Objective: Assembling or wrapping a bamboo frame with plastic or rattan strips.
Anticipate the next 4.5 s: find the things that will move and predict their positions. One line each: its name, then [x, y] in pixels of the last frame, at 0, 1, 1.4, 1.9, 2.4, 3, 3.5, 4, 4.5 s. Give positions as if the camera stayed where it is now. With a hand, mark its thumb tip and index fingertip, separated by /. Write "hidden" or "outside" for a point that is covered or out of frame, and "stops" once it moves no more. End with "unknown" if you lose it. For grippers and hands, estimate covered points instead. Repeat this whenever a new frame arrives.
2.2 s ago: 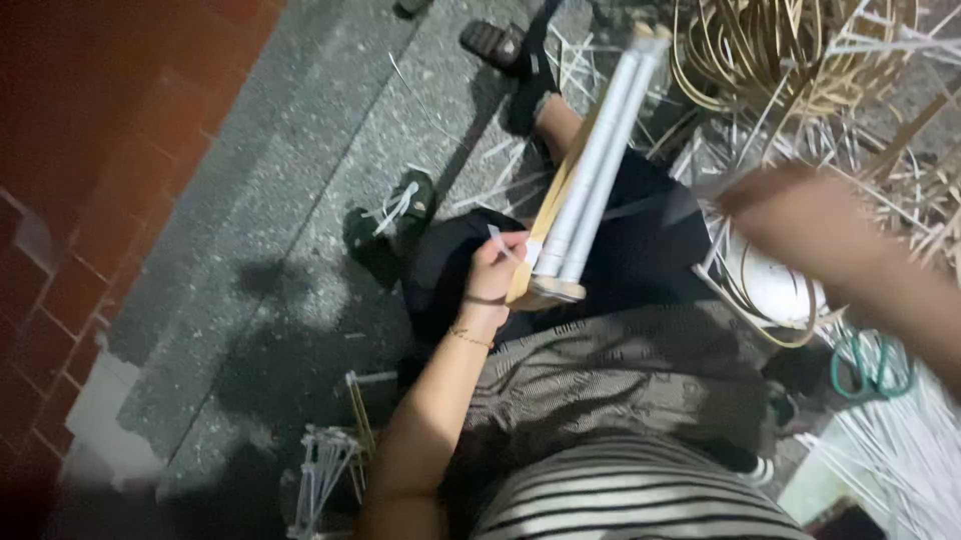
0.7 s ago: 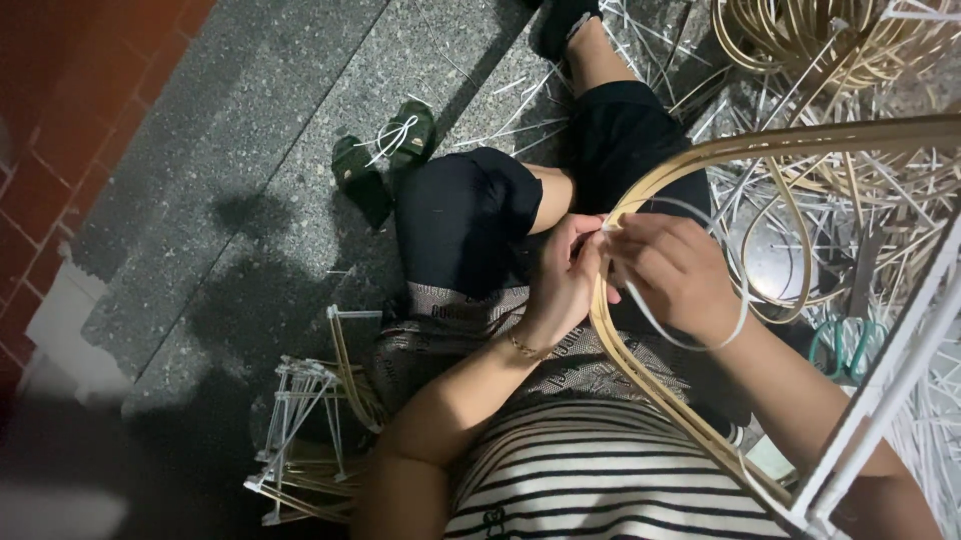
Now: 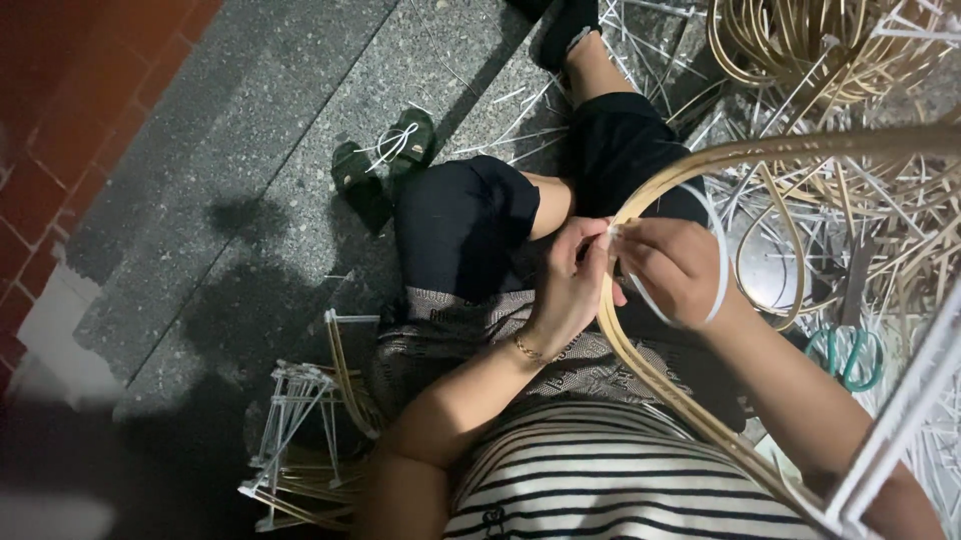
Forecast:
U-shaped bamboo frame with white crossbars: [623, 218] [650, 222] [624, 198] [623, 203] [627, 205] [632, 239] [607, 233] [653, 249] [614, 216]
green-handled scissors: [848, 330] [848, 330] [848, 330] [848, 330] [848, 330] [848, 330] [848, 330] [848, 330] [848, 309]
white plastic binding strip: [718, 240] [643, 268] [690, 194] [657, 210] [626, 273] [690, 240] [693, 252] [662, 281] [705, 231]
left hand: [606, 239]/[610, 232] [616, 246]/[621, 245] [595, 227]/[600, 224] [597, 232]/[601, 224] [596, 239]/[602, 237] [594, 250]/[601, 244] [600, 259]/[606, 265] [639, 274]/[648, 283] [601, 223]/[620, 222]
right hand: [625, 261]/[623, 241] [695, 213]/[687, 211] [691, 248]/[693, 238] [639, 259]/[645, 244] [631, 244]/[641, 212] [697, 231]/[698, 248] [808, 277]/[806, 255] [672, 292]/[693, 306] [822, 352]/[851, 328]

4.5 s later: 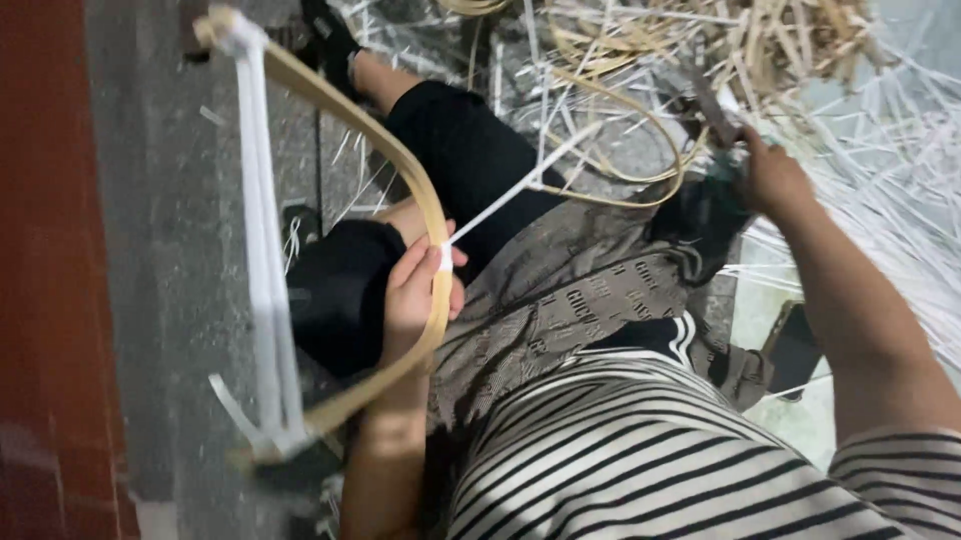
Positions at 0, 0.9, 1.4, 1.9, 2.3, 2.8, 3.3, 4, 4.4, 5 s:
U-shaped bamboo frame with white crossbars: [437, 233] [531, 188] [306, 176] [391, 270] [416, 302] [399, 272] [398, 293] [419, 301] [417, 288] [420, 277]
green-handled scissors: [724, 132] [637, 238] [754, 185] [686, 240] [532, 364] stops
white plastic binding strip: [518, 187] [595, 159] hidden hidden hidden hidden hidden hidden hidden hidden
white plastic binding strip: hidden hidden hidden [472, 155] [463, 219] [589, 97] [512, 318] [363, 213] [378, 215] [463, 348]
left hand: [427, 249]/[450, 230] [521, 220]/[540, 214] [290, 240]/[328, 242] [388, 318]/[349, 260] [360, 287]/[365, 278] [384, 306]/[341, 263] [402, 314]/[379, 294] [399, 308]/[389, 299] [399, 311]/[388, 290] [403, 303]/[395, 283]
right hand: [741, 175]/[750, 137] [652, 268]/[657, 214] [732, 203]/[739, 177] [501, 183]/[486, 174] [554, 180]/[546, 188] [588, 128]/[592, 121] [442, 306]/[433, 312] [389, 257]/[399, 249] [439, 254]/[446, 251] [443, 342]/[439, 334]

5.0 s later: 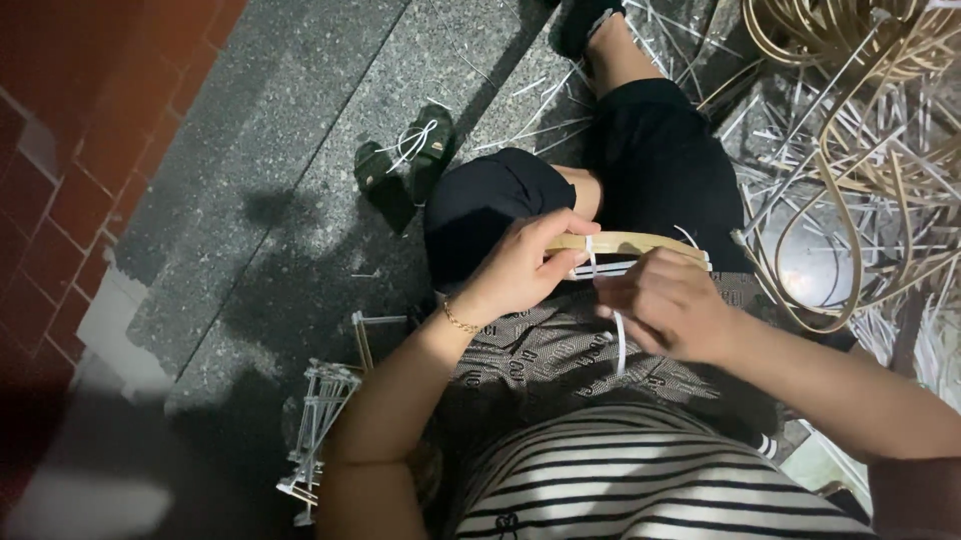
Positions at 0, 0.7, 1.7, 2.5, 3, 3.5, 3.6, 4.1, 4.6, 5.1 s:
U-shaped bamboo frame with white crossbars: [619, 243] [615, 250] [609, 253] [638, 250] [578, 154] [578, 197] [585, 205] [599, 211] [604, 218] [603, 210]
white plastic binding strip: [617, 330] [617, 178] [585, 253] [602, 164] [545, 182] [624, 198] [631, 194] [632, 205] [682, 174] [635, 199]
left hand: [583, 254]/[592, 232] [589, 265]/[596, 239] [586, 263]/[593, 238] [596, 267]/[605, 232] [531, 187]/[540, 170] [549, 218]/[569, 239] [555, 223]/[576, 245] [574, 224]/[595, 259] [574, 239]/[596, 239] [585, 227]/[599, 243]
right hand: [602, 312]/[613, 304] [629, 224]/[632, 228] [633, 235]/[638, 238] [598, 192]/[600, 216] [734, 102]/[703, 106] [642, 242]/[620, 231] [620, 215]/[617, 205] [619, 226]/[621, 216] [691, 191]/[684, 189] [623, 232]/[629, 221]

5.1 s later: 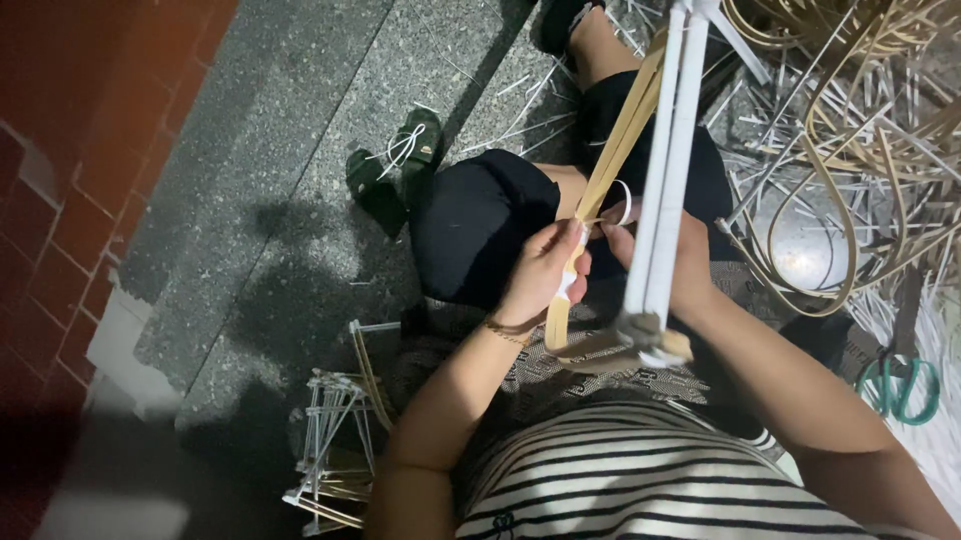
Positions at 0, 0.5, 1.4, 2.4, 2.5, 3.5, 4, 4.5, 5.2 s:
U-shaped bamboo frame with white crossbars: [592, 207] [599, 209] [606, 225] [601, 215] [572, 187] [684, 187] [698, 199] [697, 215] [630, 168]
green-handled scissors: [898, 368] [898, 368] [898, 368] [898, 368] [898, 368] [917, 374] [817, 371] [839, 351] [926, 349]
white plastic binding strip: [623, 195] [624, 200] [622, 232] [604, 226] [603, 226] [659, 297] [663, 305] [663, 317] hidden
left hand: [574, 226]/[590, 240] [578, 220]/[595, 243] [584, 240]/[604, 251] [571, 221]/[588, 227] [563, 215]/[589, 223] [668, 214]/[677, 214] [694, 214]/[706, 215] [691, 230]/[704, 231] [606, 214]/[618, 185]
right hand: [612, 229]/[618, 217] [614, 224]/[620, 219] [624, 242]/[611, 240] [602, 283]/[606, 265] [604, 309]/[610, 298] [870, 396]/[910, 371] [747, 390]/[797, 336] [771, 370]/[819, 323] [859, 346]/[904, 347]

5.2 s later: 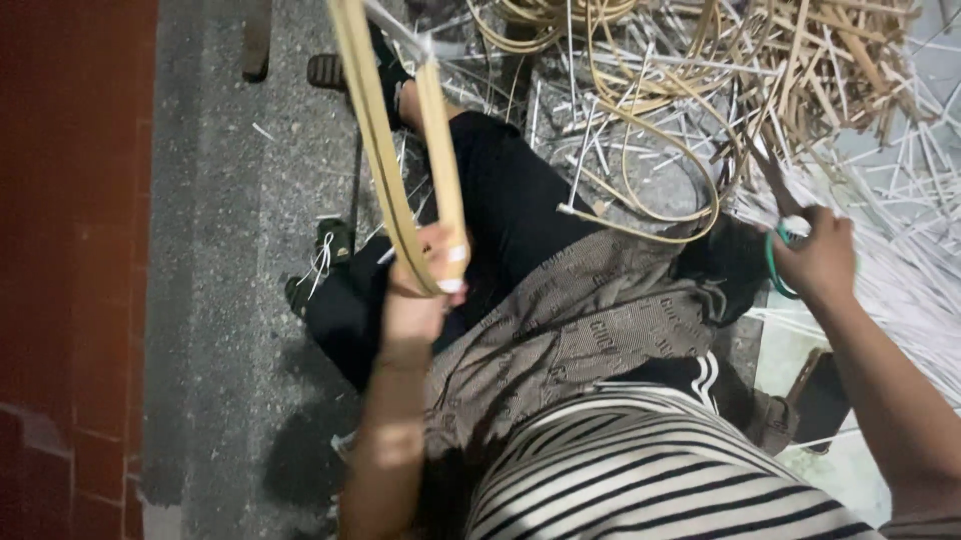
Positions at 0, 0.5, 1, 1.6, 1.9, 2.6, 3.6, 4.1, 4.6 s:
U-shaped bamboo frame with white crossbars: [443, 210] [405, 212] [423, 240] [457, 307] [447, 295] [443, 299] [483, 307] [479, 297] [484, 310]
green-handled scissors: [785, 213] [778, 251] stops
white plastic binding strip: hidden hidden hidden [457, 203] [509, 235] [536, 347] [418, 267] [488, 360] [426, 231]
left hand: [446, 255]/[444, 227] [407, 280]/[386, 277] [403, 293]/[387, 260] [435, 313]/[440, 306] [445, 307]/[442, 299] [444, 312]/[436, 290] [461, 330]/[449, 305] [466, 314]/[467, 300] [465, 336]/[453, 317]
right hand: [753, 232]/[792, 212] [607, 182]/[613, 182] [633, 137]/[646, 129] [451, 256]/[454, 246] [459, 258]/[461, 244] [474, 318]/[463, 316] [495, 293]/[506, 295] [482, 348]/[461, 355] [435, 260]/[454, 269]

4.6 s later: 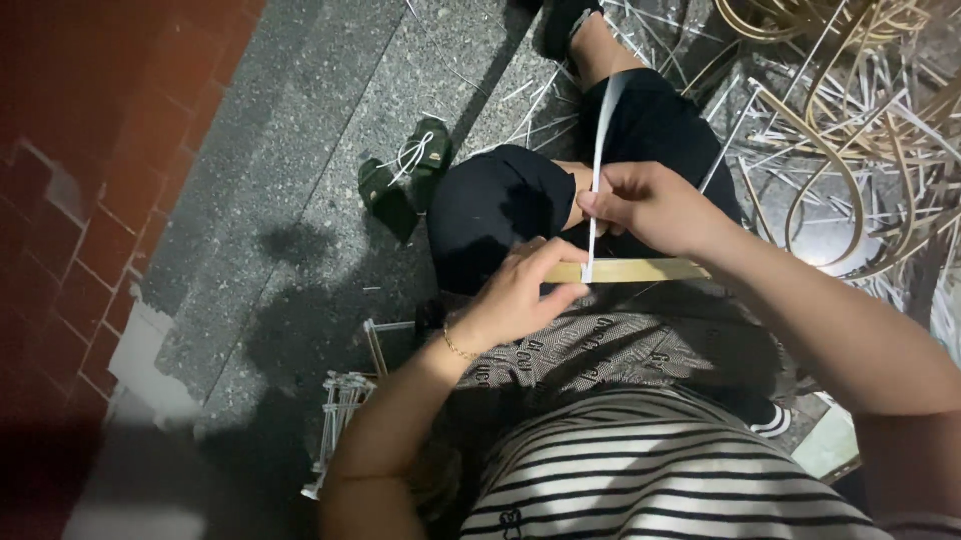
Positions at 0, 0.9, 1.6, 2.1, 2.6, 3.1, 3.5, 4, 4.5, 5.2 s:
U-shaped bamboo frame with white crossbars: [619, 272] [619, 265] [616, 257] [627, 253] [553, 195] [580, 215] [587, 209] [592, 206] [568, 200] [569, 208]
white plastic binding strip: [598, 165] [635, 173] [631, 344] [598, 156] [594, 224] [567, 238] [604, 195] [604, 193] [635, 182] [628, 170]
left hand: [583, 287]/[582, 263] [590, 279]/[592, 253] [589, 268]/[592, 250] [566, 246]/[590, 223] [533, 218]/[551, 224] [545, 233]/[566, 261] [553, 231]/[573, 259] [558, 230]/[575, 258] [562, 220]/[581, 231] [569, 222]/[587, 232]
right hand: [587, 199]/[595, 217] [612, 216]/[613, 225] [626, 306]/[613, 295] [617, 206]/[614, 219] [631, 235]/[627, 245] [595, 222]/[602, 213] [591, 224]/[596, 215] [589, 227]/[588, 219] [629, 228]/[625, 218] [605, 213]/[615, 209]

